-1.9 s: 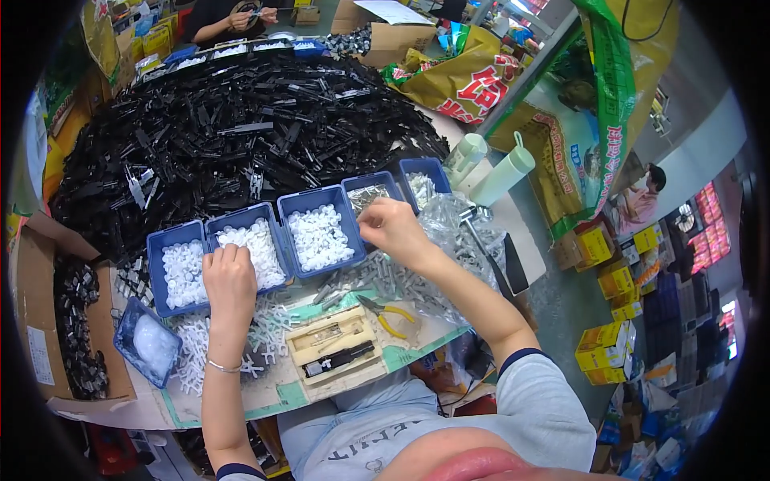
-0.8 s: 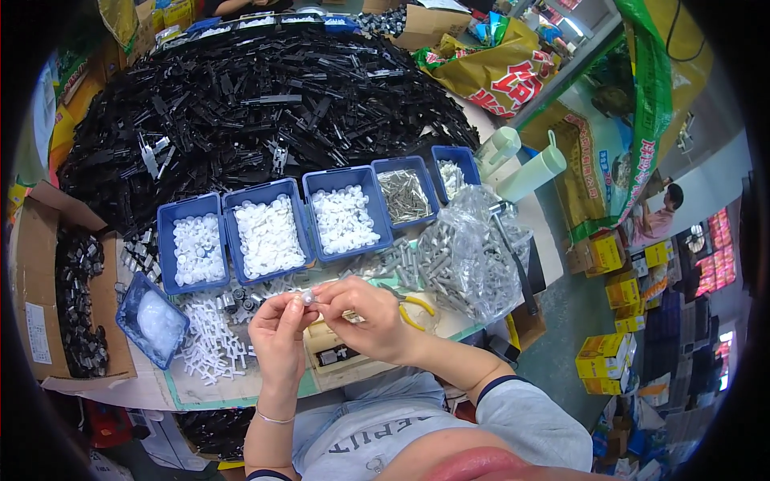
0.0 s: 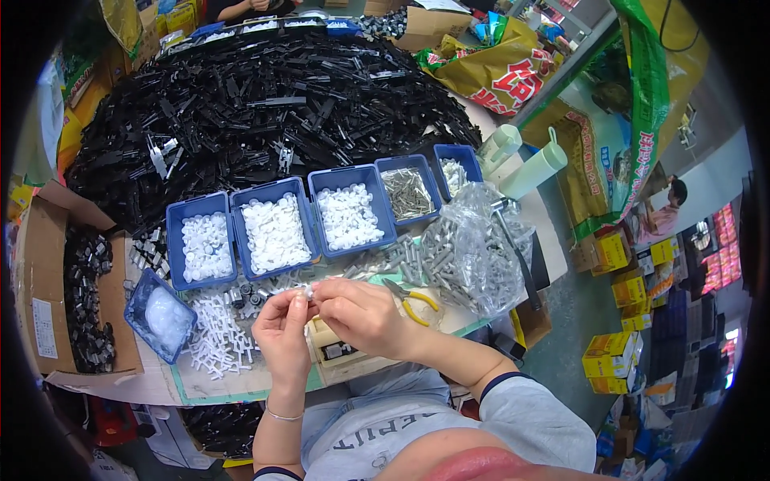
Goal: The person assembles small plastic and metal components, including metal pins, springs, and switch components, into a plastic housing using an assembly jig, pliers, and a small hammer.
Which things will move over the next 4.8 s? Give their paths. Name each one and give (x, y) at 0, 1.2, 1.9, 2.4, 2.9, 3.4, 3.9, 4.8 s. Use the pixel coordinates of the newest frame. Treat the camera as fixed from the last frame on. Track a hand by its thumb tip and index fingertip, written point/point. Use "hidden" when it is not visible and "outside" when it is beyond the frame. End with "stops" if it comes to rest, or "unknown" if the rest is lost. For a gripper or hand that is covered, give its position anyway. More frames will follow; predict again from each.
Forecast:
small white plastic wheel: (307, 291) (358, 355) (351, 340) stops
thin metal pin: (312, 293) (362, 356) hidden hidden hidden hidden hidden hidden
small white plastic wheel: hidden hidden hidden hidden hidden hidden (261, 256) (352, 304)
thin metal pin: hidden hidden hidden hidden hidden hidden (368, 226) (358, 326)
left hand: (296, 299)/(300, 292) (361, 371)/(360, 365) (368, 364)/(359, 343) (352, 350)/(342, 352) (210, 258)/(208, 254) (210, 242)/(205, 245) (249, 251)/(255, 250) (333, 325)/(350, 316)
right hand: (321, 309)/(326, 308) (371, 354)/(370, 350) (368, 342)/(363, 339) (412, 198)/(410, 185) (405, 196)/(405, 194) (407, 197)/(404, 196) (374, 230)/(377, 226) (367, 331)/(372, 327)

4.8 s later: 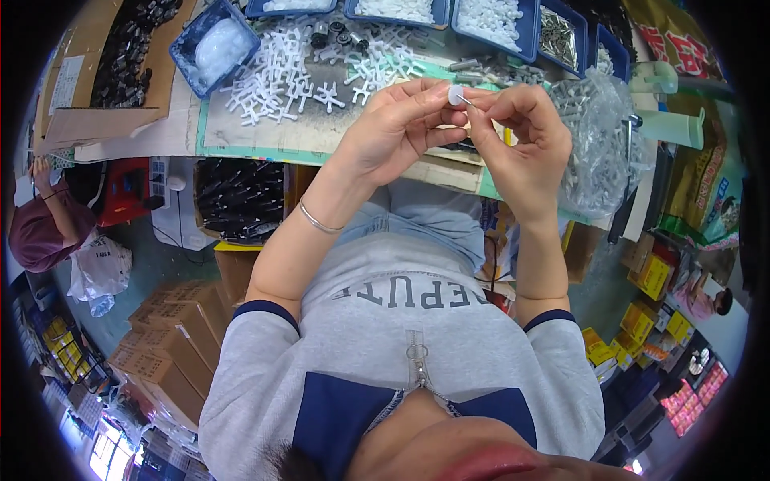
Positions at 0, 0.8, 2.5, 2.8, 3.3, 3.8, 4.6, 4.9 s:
small white plastic wheel: (456, 94) (440, 187) (429, 140) hidden hidden hidden hidden hidden
thin metal pin: (467, 102) (441, 187) hidden hidden hidden hidden hidden hidden
gray cylindrical damper: hidden hidden hidden (523, 76) (506, 90) (456, 92) (414, 93) (433, 97)
white forked plastic piece: hidden hidden hidden hidden hidden hidden (355, 86) (305, 60)
left hand: (435, 87)/(461, 89) (437, 176)/(440, 179) (270, 122)/(267, 99) (286, 105)/(287, 95) (271, 108)/(263, 93) (297, 87)/(293, 80) (348, 96)/(346, 83) (305, 67)/(300, 56)
right hand: (473, 116)/(485, 110) (450, 193)/(453, 186) (510, 85)/(507, 75) (521, 84)/(522, 72) (521, 98)/(518, 87) (457, 100)/(461, 77) (418, 113)/(423, 86) (436, 117)/(443, 93)

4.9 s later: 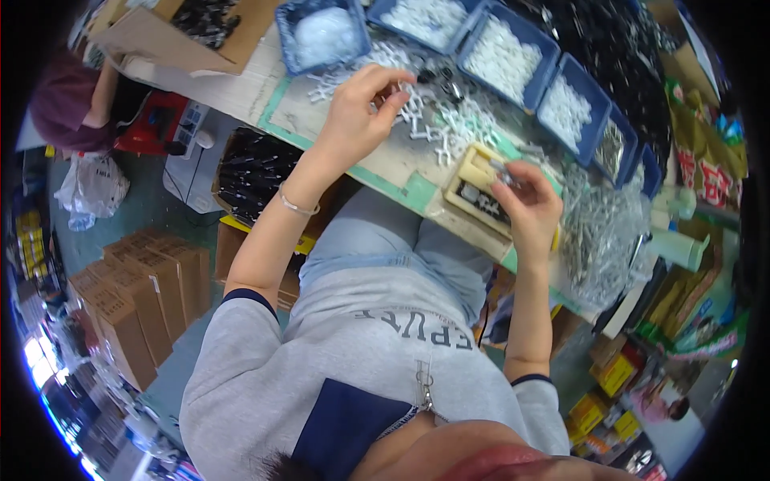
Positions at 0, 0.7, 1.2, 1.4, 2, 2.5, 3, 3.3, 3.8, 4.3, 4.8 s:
black plastic housing cover: hidden hidden hidden hidden hidden hidden hidden hidden hidden outside (542, 178)
gray cylindrical damper: (502, 171) (408, 133) (442, 153) (475, 155) (514, 173) (527, 229) (516, 219) (520, 223) (514, 220) stops
white forked plastic piece: (405, 88) (376, 60) (355, 44) (346, 37) (480, 150) (499, 208) (487, 204) stops
left hand: (406, 96)/(407, 83) (334, 38)/(335, 35) (342, 45)/(345, 45) (344, 38)/(347, 32) (463, 143)/(472, 133) (473, 212)/(487, 204) (472, 213)/(488, 204) (476, 214)/(494, 206) outside outside (506, 158)/(521, 142)
right hand: (495, 187)/(508, 168) (411, 149)/(414, 141) (455, 174)/(458, 151) (482, 173)/(490, 145) (505, 189)/(515, 160) (515, 243)/(530, 230) (503, 236)/(514, 220) (521, 232)/(528, 221) (559, 238)/(566, 228) (558, 216)/(559, 212) (523, 189)/(542, 164)

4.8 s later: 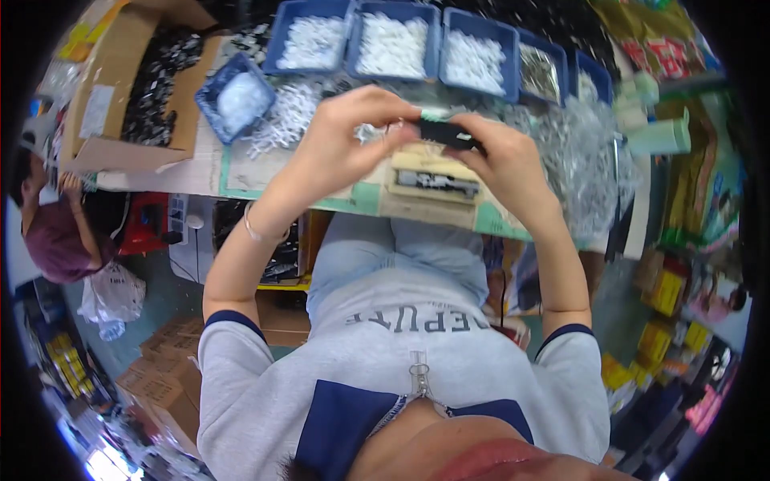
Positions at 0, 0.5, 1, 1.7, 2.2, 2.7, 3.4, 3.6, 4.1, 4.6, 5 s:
small hammer with black handle: (620, 192) (620, 184) (632, 191) (537, 205) (541, 205) (485, 181) (455, 195) (457, 187) (635, 174) (623, 197) (623, 197)
black plastic housing base: (437, 183) (437, 183) (437, 183) (437, 183) (437, 183) (437, 183) (437, 183) (437, 183) (437, 183) (425, 151) (412, 169)
black plastic housing cover: (448, 133) (432, 162) (446, 180) (451, 181) (452, 181) (438, 176) (438, 176) (438, 176) (438, 176) (423, 149) (412, 165)
left hand: (407, 133)/(416, 112) (399, 173)/(409, 157) (425, 190)/(435, 176) (427, 194)/(437, 177) (430, 193)/(437, 174) (428, 230)/(429, 225) (427, 232)/(435, 221) (426, 230)/(435, 220) (418, 200)/(435, 180) (433, 165)/(428, 139) (421, 159)/(424, 130)
right hand: (446, 153)/(453, 122) (617, 142)/(626, 136) (630, 142)/(644, 144) (512, 190)/(511, 185) (518, 188)/(516, 183) (460, 167)/(460, 161) (410, 176)/(411, 165) (405, 169)/(407, 159) (635, 155)/(639, 147) (494, 198)/(508, 180) (499, 192)/(508, 186)

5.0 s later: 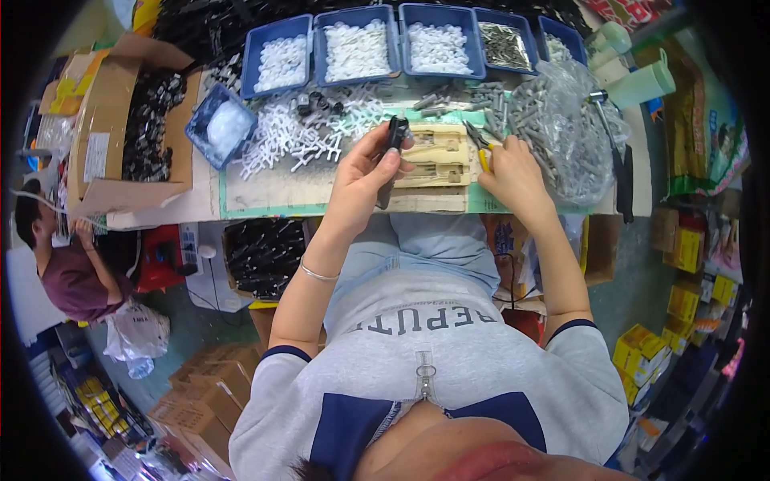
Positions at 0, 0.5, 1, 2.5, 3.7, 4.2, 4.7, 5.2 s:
yellow-handled pliers: (484, 150) (442, 168) (435, 199) (478, 145) stops
black plastic housing base: (390, 161) (379, 154) (400, 189) hidden hidden hidden hidden hidden
black plastic housing cover: (393, 159) (384, 151) (405, 187) hidden hidden hidden hidden hidden
black plastic housing base: hidden hidden hidden hidden (420, 175) (413, 170) (392, 169) (392, 169)
left hand: (396, 150)/(396, 122) (394, 149)/(390, 132) (398, 198)/(403, 191) (319, 261)/(314, 260) (377, 96)/(372, 94) (333, 107)/(309, 88) (341, 124)/(317, 106) (332, 129)/(314, 108)
right hand: (490, 172)/(498, 164) (442, 197)/(448, 194) (436, 222)/(450, 217) outside (445, 179)/(446, 170) (452, 187)/(440, 168) (361, 124)/(349, 103) (353, 113)/(348, 96)

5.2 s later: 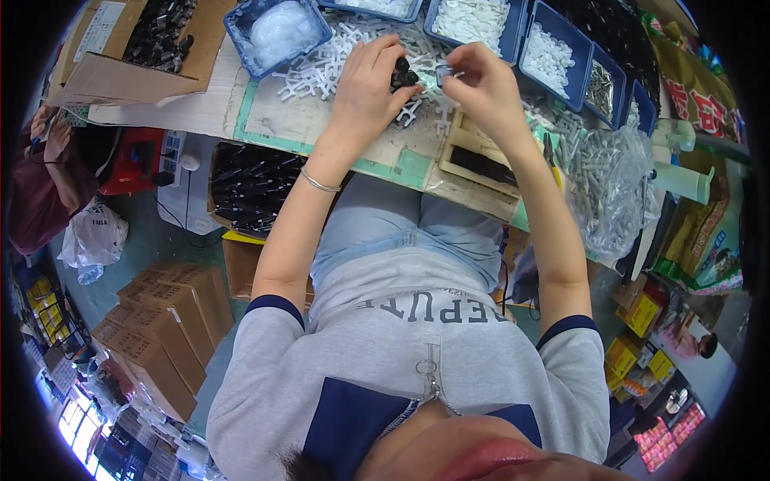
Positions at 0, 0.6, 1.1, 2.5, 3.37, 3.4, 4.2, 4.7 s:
small black and silver switch component: (444, 75) (459, 189) (458, 158) (438, 158) hidden hidden hidden hidden
small white plastic wheel: hidden hidden hidden hidden (548, 121) (548, 122) (481, 168) (474, 162)
left hand: (410, 82)/(405, 51) (455, 186)/(461, 173) (449, 168)/(461, 160) (535, 57)/(532, 56) (539, 114)/(549, 106) (536, 117)/(547, 108) (465, 188)/(471, 177) (468, 179)/(472, 169)
right hand: (447, 78)/(447, 57) (468, 201)/(473, 177) (495, 192)/(503, 182) (586, 87)/(586, 85) (569, 129)/(579, 134) (566, 132)/(577, 137) (492, 170)/(499, 165) (487, 166)/(495, 160)

